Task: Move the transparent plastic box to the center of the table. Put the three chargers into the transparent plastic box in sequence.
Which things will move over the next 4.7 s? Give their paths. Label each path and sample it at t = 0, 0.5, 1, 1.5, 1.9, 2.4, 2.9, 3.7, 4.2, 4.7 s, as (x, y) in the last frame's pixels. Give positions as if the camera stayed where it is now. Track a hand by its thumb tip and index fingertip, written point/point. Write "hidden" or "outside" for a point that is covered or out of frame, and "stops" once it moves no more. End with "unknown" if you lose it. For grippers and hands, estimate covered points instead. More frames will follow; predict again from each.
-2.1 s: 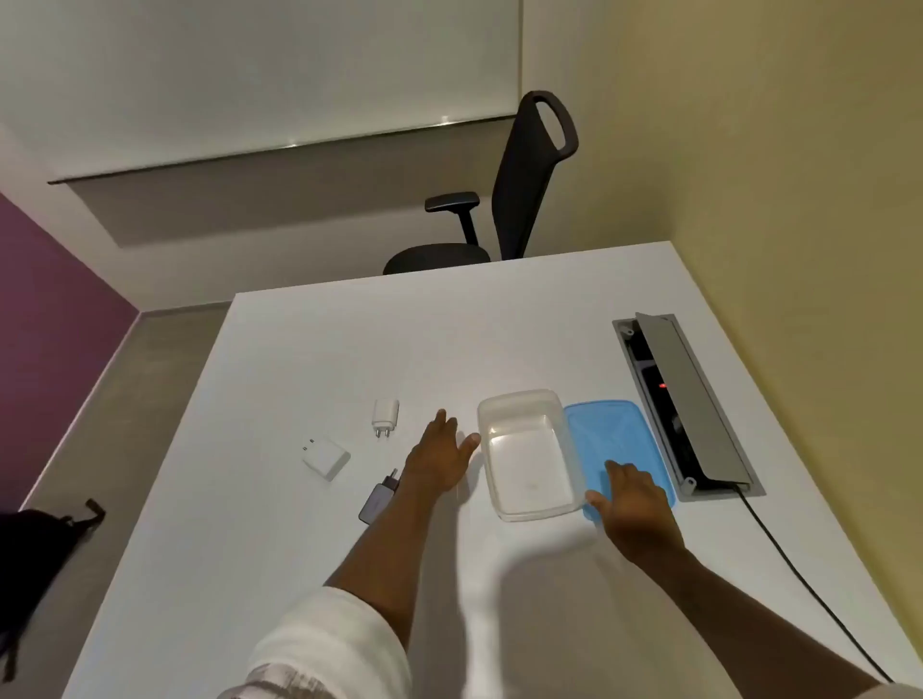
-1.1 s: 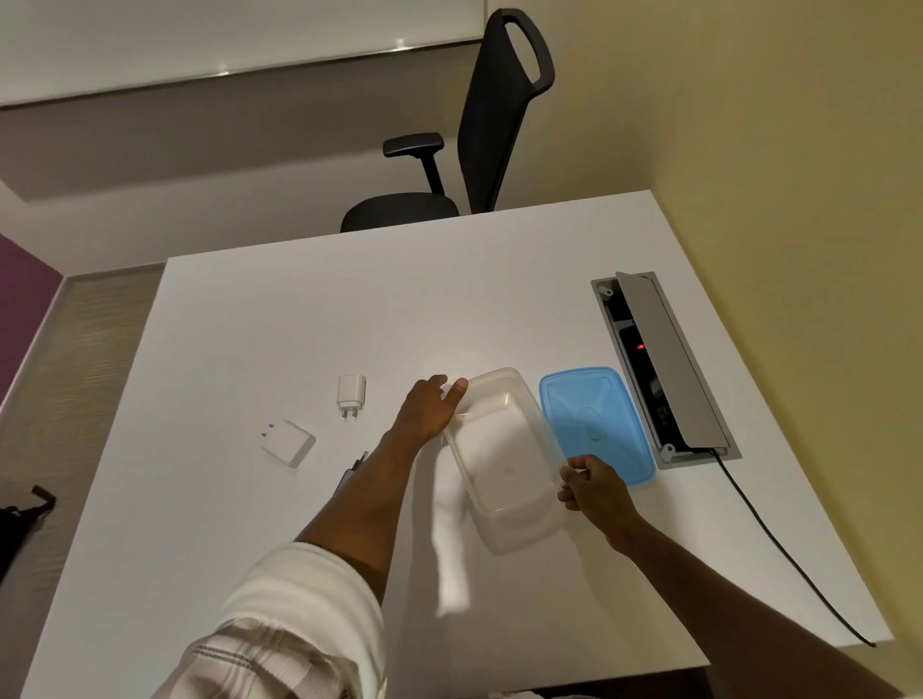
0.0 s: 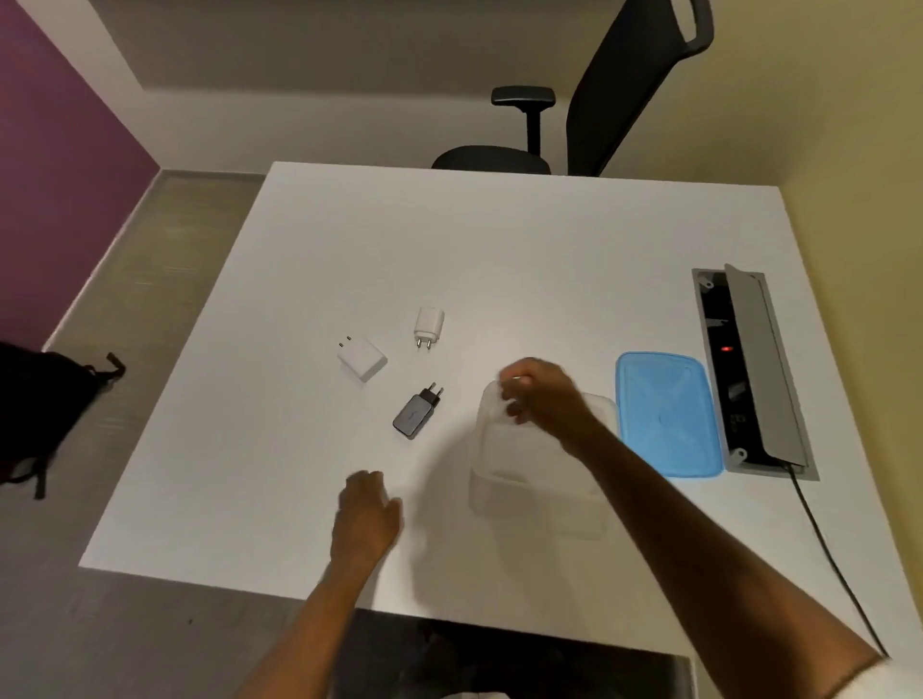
dark gray charger: (417, 412) (410, 410) (410, 412) (469, 417) (512, 432) (498, 431) stops
large square white charger: (362, 357) (362, 357) (362, 357) (362, 357) (362, 357) (362, 357) (362, 357) (375, 388) (441, 393) (529, 432)
left hand: (391, 501)/(380, 481) (375, 488)/(356, 450) (377, 492)/(359, 455) (382, 462)/(357, 429) stops
right hand: (499, 390)/(493, 393) (382, 422)/(422, 392) (398, 436)/(414, 392) (448, 441)/(470, 400) (493, 456)/(513, 421) (484, 458)/(498, 422) (401, 378)/(401, 352) (374, 406)/(369, 364) (425, 410)/(449, 368) (509, 443)/(542, 416)

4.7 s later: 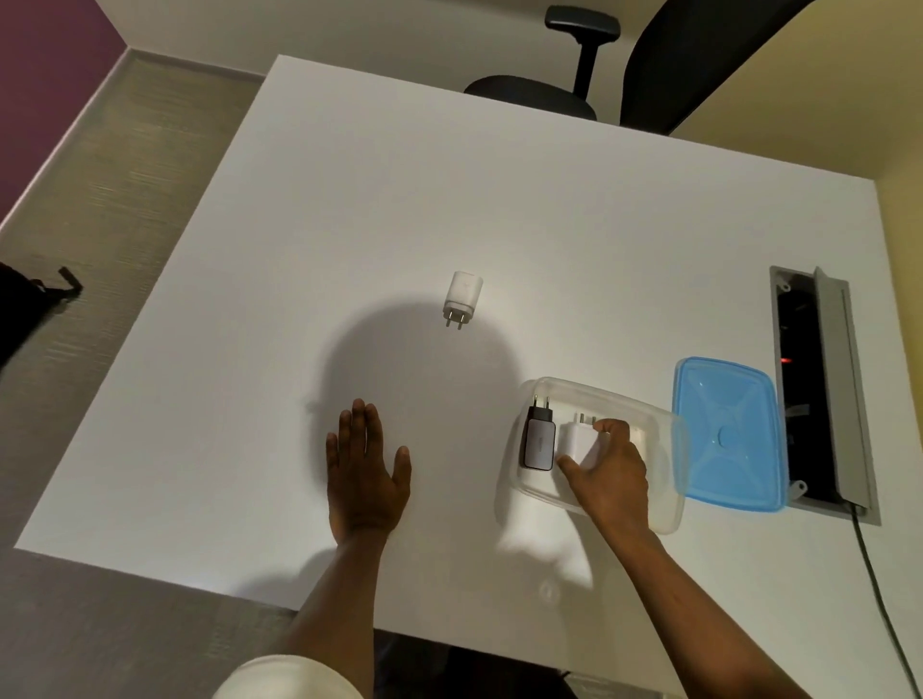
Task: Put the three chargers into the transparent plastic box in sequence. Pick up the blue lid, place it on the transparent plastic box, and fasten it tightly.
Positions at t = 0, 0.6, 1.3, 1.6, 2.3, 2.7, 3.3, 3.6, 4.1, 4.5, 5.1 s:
small white charger: (463, 295) (463, 295) (455, 303) (469, 319) (570, 359) (629, 458) (608, 457) (607, 458) (605, 466) stops
left hand: (398, 449)/(364, 410) (396, 451)/(364, 410) (399, 451)/(364, 412) (398, 452)/(364, 412) (401, 453)/(375, 412) (474, 449)/(467, 387) (546, 504)/(525, 398) (549, 506)/(528, 398) (633, 469)/(612, 379) (708, 401)/(704, 358) (728, 390)/(692, 370)
right hand: (555, 455)/(596, 427) (587, 444)/(596, 420) (480, 306)/(447, 286) (487, 323)/(480, 301) (553, 385)/(594, 368) (601, 472)/(645, 440) (595, 462)/(625, 442) (599, 469)/(620, 447) (745, 468)/(763, 455) (798, 520)/(795, 511) (798, 520)/(782, 518)

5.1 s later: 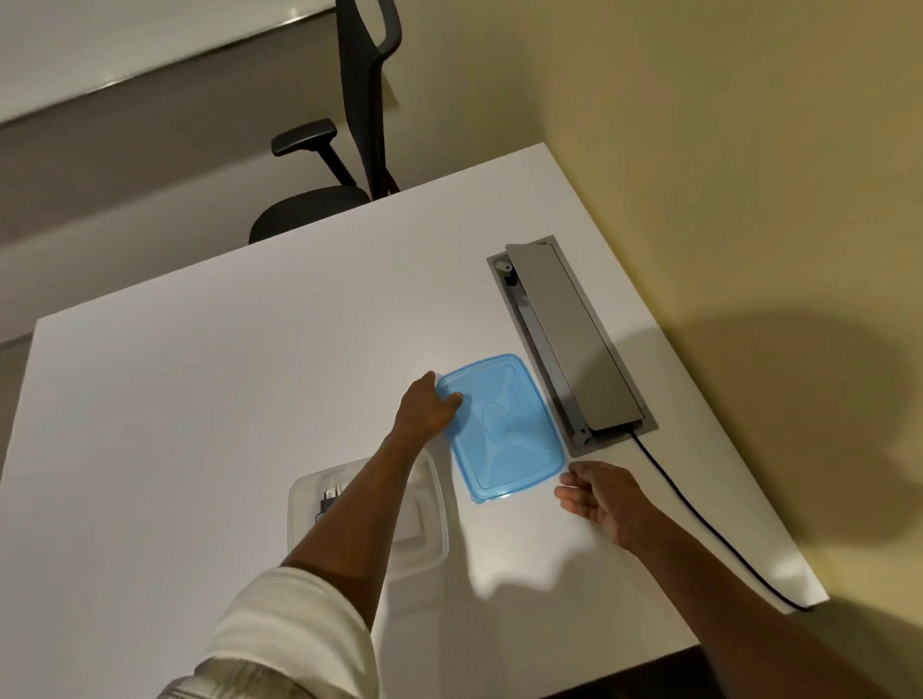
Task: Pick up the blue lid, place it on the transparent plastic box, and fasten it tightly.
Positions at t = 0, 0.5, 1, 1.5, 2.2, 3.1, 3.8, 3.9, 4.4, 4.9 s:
blue plastic lid: (500, 427) (500, 424) (457, 392) (367, 507) (371, 521) (375, 513) (375, 515) (375, 516) (372, 517) (381, 512)
left hand: (459, 395)/(437, 390) (456, 381)/(436, 369) (356, 361)/(368, 354) (289, 508)/(276, 482) (303, 549)/(284, 497) (296, 536)/(306, 547) (296, 540)/(295, 584) (297, 541)/(291, 586) (276, 511)/(292, 527) (288, 479)/(301, 484)
right hand: (574, 468)/(567, 471) (567, 463)/(560, 462) (531, 420)/(532, 439) (438, 546)/(444, 513) (426, 564)/(433, 522) (431, 540)/(440, 558) (436, 538)/(448, 554) (435, 537)/(449, 554) (426, 497)/(441, 511) (410, 445)/(420, 455)

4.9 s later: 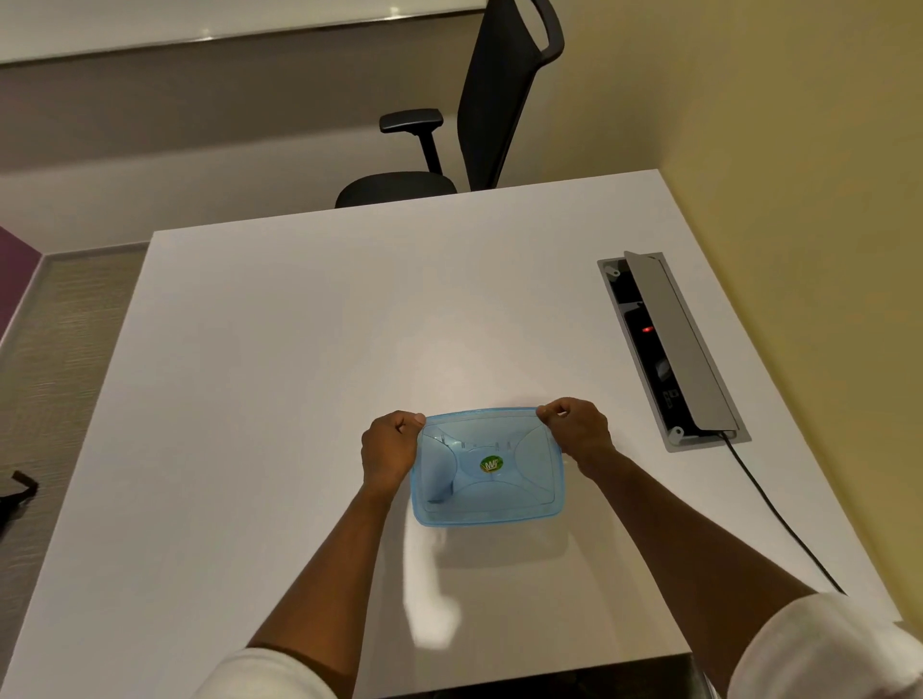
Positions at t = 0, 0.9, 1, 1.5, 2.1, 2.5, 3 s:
left hand: (416, 416)/(423, 424) (422, 452)/(415, 461) (422, 453)/(412, 465) (428, 485)/(416, 487) (426, 495)/(413, 489) (468, 479)/(440, 430) (464, 468)/(435, 421)
right hand: (538, 406)/(541, 418) (548, 446)/(559, 455) (548, 447)/(560, 453) (549, 486)/(564, 491) (551, 484)/(569, 480) (512, 484)/(533, 431) (507, 469)/(534, 418)

